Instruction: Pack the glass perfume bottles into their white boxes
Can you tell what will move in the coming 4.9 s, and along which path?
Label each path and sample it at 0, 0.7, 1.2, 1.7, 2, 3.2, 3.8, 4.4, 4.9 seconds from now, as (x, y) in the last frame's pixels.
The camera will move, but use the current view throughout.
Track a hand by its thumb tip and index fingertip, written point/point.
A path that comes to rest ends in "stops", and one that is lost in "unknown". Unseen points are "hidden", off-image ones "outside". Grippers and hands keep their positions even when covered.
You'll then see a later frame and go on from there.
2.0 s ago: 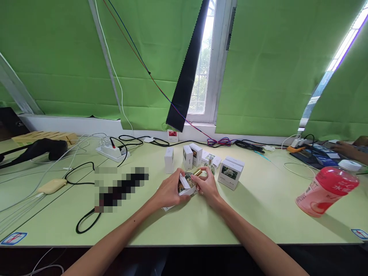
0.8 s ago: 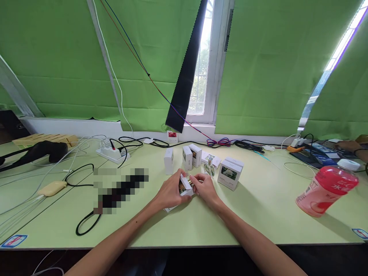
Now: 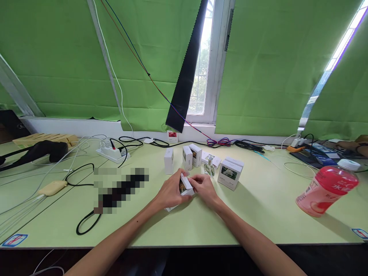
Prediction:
white perfume box with brown picture: (183, 189) (183, 184) (182, 182) (182, 182) (185, 180) stops
left hand: (190, 196)/(185, 179) (192, 188)/(183, 173) (191, 182)/(177, 170) (193, 184)/(176, 169) (193, 185)/(178, 169) (189, 178)/(184, 170) (188, 177)/(187, 171) stops
right hand: (187, 178)/(188, 184) (195, 171)/(194, 172) (185, 181)/(188, 171) (187, 183)/(188, 168) (194, 178)/(192, 165) (193, 174)/(198, 168) (193, 174)/(196, 170) (192, 176)/(193, 169) (191, 175)/(194, 173)

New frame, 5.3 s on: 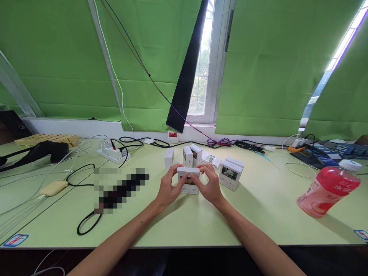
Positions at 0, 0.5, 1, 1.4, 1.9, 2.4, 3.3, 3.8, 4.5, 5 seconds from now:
white perfume box with brown picture: (188, 180) (188, 180) (188, 181) (189, 181) (189, 181) (189, 181) (189, 181) (189, 179) (179, 166) (180, 161)
left hand: (185, 175)/(184, 168) (183, 171)/(184, 167) (183, 170)/(185, 168) (184, 169)/(185, 169) (183, 169)/(186, 169) (185, 171)/(189, 167) (188, 174)/(190, 167) (189, 181)/(189, 167) (181, 174)/(181, 161) (180, 171)/(178, 158)
right hand: (193, 174)/(196, 175) (197, 171)/(196, 164) (197, 171)/(194, 168) (197, 170)/(195, 170) (197, 169)/(195, 172) (193, 173)/(189, 167) (193, 172)/(189, 168) (196, 170)/(193, 163) (198, 169)/(197, 168) (200, 171)/(198, 166)

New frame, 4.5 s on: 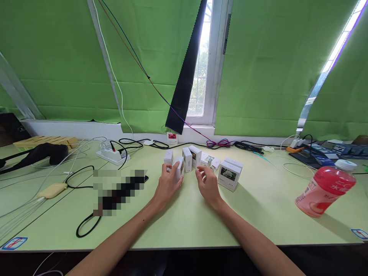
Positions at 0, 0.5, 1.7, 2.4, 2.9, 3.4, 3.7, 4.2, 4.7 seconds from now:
white perfume box with brown picture: (178, 167) (179, 163) (179, 157) stops
glass perfume bottle with silver cap: (209, 163) (209, 163) (201, 174) (184, 176) (182, 175) stops
left hand: (181, 176)/(180, 162) (179, 172)/(178, 159) (181, 176)/(184, 169) (190, 182)/(182, 164) (186, 180)/(181, 164) (185, 181)/(180, 165) (184, 182)/(179, 165) (184, 179)/(178, 164) (182, 175)/(178, 165)
right hand: (197, 170)/(196, 169) (199, 172)/(198, 167) (200, 181)/(198, 167) (192, 186)/(189, 165) (207, 177)/(204, 171) (213, 175)/(210, 169) (212, 175)/(210, 169) (211, 175)/(209, 170) (213, 173)/(209, 173)

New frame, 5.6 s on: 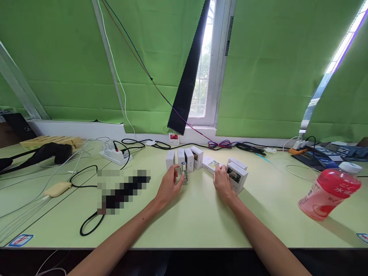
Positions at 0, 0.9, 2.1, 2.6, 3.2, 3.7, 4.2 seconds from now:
glass perfume bottle with silver cap: (183, 175) (183, 175) (187, 178) (196, 174) stops
white perfume box with green picture: (212, 166) (211, 166) (191, 196) (186, 193) (177, 192) (180, 192) (182, 191)
left hand: (183, 175)/(181, 169) (184, 175)/(182, 170) (189, 177)/(188, 170) (187, 176)/(191, 178) (186, 189)/(191, 176) (184, 203)/(196, 179) (183, 203)/(195, 183)
right hand: (218, 174)/(214, 170) (210, 173)/(205, 171) (204, 198)/(200, 195) (189, 218)/(182, 216) (194, 202)/(182, 199) (198, 204)/(187, 203) (197, 206)/(185, 203)

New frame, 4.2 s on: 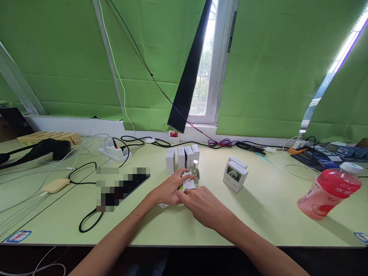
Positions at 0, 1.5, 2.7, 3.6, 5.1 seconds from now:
white perfume box with green picture: (181, 189) (180, 183) (182, 180) (184, 181) (186, 182)
left hand: (183, 200)/(195, 181) (183, 193)/(178, 179) (186, 188)/(177, 175) (189, 189)/(180, 176) (194, 188)/(183, 178)
right hand: (196, 204)/(184, 201) (194, 169)/(198, 163) (198, 175)/(197, 160) (201, 165)/(208, 159) (195, 172)/(202, 166)

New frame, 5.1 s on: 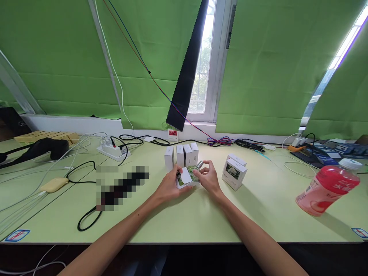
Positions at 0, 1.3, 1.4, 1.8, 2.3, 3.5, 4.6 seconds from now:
right hand: (194, 170)/(201, 164) (195, 169)/(202, 169) (195, 169)/(202, 170) (194, 169)/(202, 170) (192, 169)/(199, 173) (192, 167)/(189, 179) (200, 160)/(197, 171)

